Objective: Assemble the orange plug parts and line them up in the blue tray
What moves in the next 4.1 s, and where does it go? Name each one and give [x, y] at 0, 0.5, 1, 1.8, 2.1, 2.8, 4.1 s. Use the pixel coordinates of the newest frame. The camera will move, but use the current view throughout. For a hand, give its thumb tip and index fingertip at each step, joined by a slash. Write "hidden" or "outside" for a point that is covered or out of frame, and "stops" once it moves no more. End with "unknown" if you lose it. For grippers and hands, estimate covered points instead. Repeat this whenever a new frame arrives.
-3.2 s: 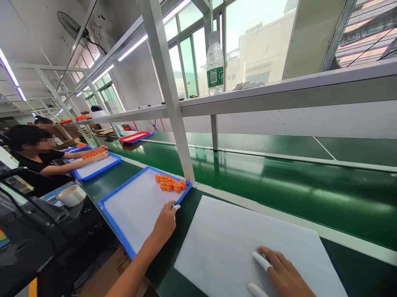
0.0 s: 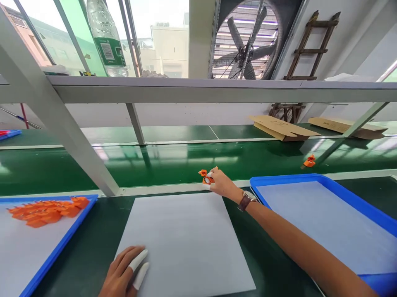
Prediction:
orange plug: [204, 176] [186, 217] [184, 216] [177, 230] [182, 228] [181, 229] [187, 232]
orange plug: [210, 179] [195, 213] [197, 208] stops
left hand: [139, 272]/[146, 259] [158, 253]/[163, 253] [188, 226]/[188, 217] [174, 233]/[175, 224] [179, 234]/[179, 222] [181, 238]/[178, 223] [182, 242]/[186, 224]
right hand: [208, 186]/[209, 183] [195, 220]/[195, 214] [195, 230]/[190, 230] [186, 235]/[181, 224] [187, 231]/[186, 223] [190, 235]/[185, 226] [191, 236]/[188, 228]

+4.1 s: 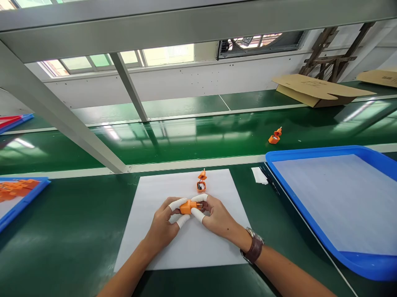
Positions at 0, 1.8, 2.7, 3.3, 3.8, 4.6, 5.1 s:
orange plug: [190, 207] [189, 214] [188, 215] [185, 210] [182, 205] [181, 210] [174, 207]
orange plug: [275, 136] [275, 136] [275, 136] [275, 136] [275, 136] [275, 136] [189, 147]
blue tray with white liner: hidden outside [15, 243] stops
left hand: [185, 215]/[188, 200] outside [108, 255]/[98, 233] [189, 219]/[189, 198] [185, 214]/[182, 197] [185, 216]/[182, 204] [178, 212]/[176, 201]
right hand: [194, 211]/[191, 203] [192, 222]/[191, 210] [190, 217]/[189, 210] [195, 213]/[193, 201] [193, 220]/[188, 207] [199, 162]/[196, 152] [189, 151]/[189, 144]

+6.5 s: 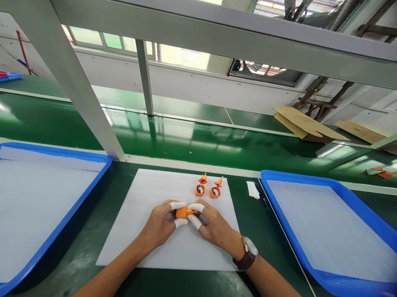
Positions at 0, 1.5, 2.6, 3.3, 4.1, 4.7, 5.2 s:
orange plug: [184, 213] [187, 211] [190, 210] [81, 157] [85, 165] [88, 170] [88, 170]
orange plug: [201, 186] [201, 186] [201, 186] [201, 186] [201, 186] [197, 180] [192, 199]
left hand: [185, 217]/[189, 204] [186, 216]/[190, 202] [186, 215]/[194, 203] [94, 162]/[82, 155] [92, 167]/[81, 150] [206, 191]/[206, 182] [193, 204]/[197, 193]
right hand: [193, 217]/[188, 211] [196, 217]/[191, 211] [196, 214]/[195, 202] [196, 221]/[190, 209] [207, 211]/[201, 201] [221, 197]/[221, 183] [208, 204]/[206, 195]

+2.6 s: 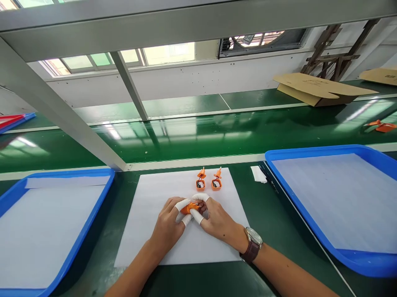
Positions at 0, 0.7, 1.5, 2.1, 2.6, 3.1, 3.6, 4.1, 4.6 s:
orange plug: [190, 207] [85, 177] [92, 183] [96, 187] stops
orange plug: [201, 181] [201, 181] [201, 181] [195, 177] [192, 196] [192, 202] [195, 202] [196, 202] [190, 198]
left hand: [187, 212]/[191, 201] [96, 179]/[85, 175] [92, 184]/[80, 171] [203, 186]/[202, 177] [190, 201]/[194, 190] [188, 203]/[193, 194] [190, 207]/[195, 196] [190, 207]/[194, 198] [192, 205]/[193, 191]
right hand: [195, 211]/[192, 199] [196, 218]/[188, 207] [204, 206]/[195, 198] [215, 190]/[213, 176] [204, 199]/[200, 191] [196, 206]/[194, 198] [200, 203]/[197, 198] [200, 205]/[196, 200] [204, 194]/[197, 193]

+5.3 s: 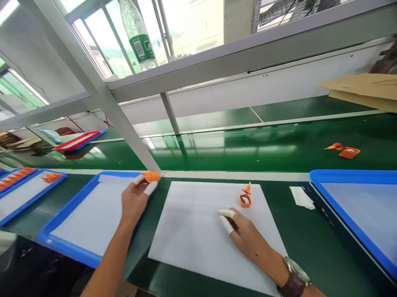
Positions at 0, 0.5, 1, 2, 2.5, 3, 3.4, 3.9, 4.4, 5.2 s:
orange plug: [151, 177] [130, 188] [132, 187] [134, 185] stops
orange plug: [246, 197] [246, 197] [247, 195] [219, 211] [218, 210] [221, 213] [221, 214] [214, 209] [170, 184] [127, 185]
left hand: [154, 184]/[148, 176] [133, 194]/[129, 188] unknown
right hand: [225, 219]/[217, 215] [229, 221]/[219, 213] [242, 203]/[246, 191] [225, 217]/[220, 209] [227, 216]/[221, 207] [227, 217]/[222, 211] [227, 217]/[223, 213] [228, 204]/[222, 208] [224, 233]/[214, 214] [225, 235]/[214, 222]

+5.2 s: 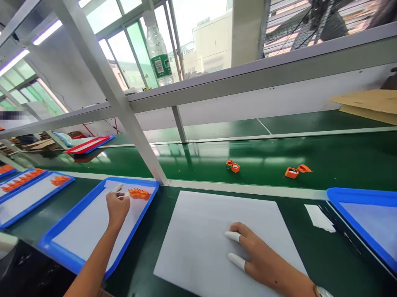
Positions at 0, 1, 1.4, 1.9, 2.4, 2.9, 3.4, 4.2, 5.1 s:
orange plug: [234, 166] [256, 161] [272, 168] [252, 192] [224, 223] [213, 221] [220, 223] [227, 222] [190, 193]
orange plug: [296, 172] [296, 172] [289, 170] [256, 211] stops
right hand: [237, 254]/[225, 238] [237, 256]/[235, 241] [236, 256]/[235, 239] [236, 253]/[236, 244] [233, 231]/[231, 211] [224, 221]/[222, 226] [230, 233]/[222, 219] [232, 231]/[228, 225] [232, 227]/[226, 221]

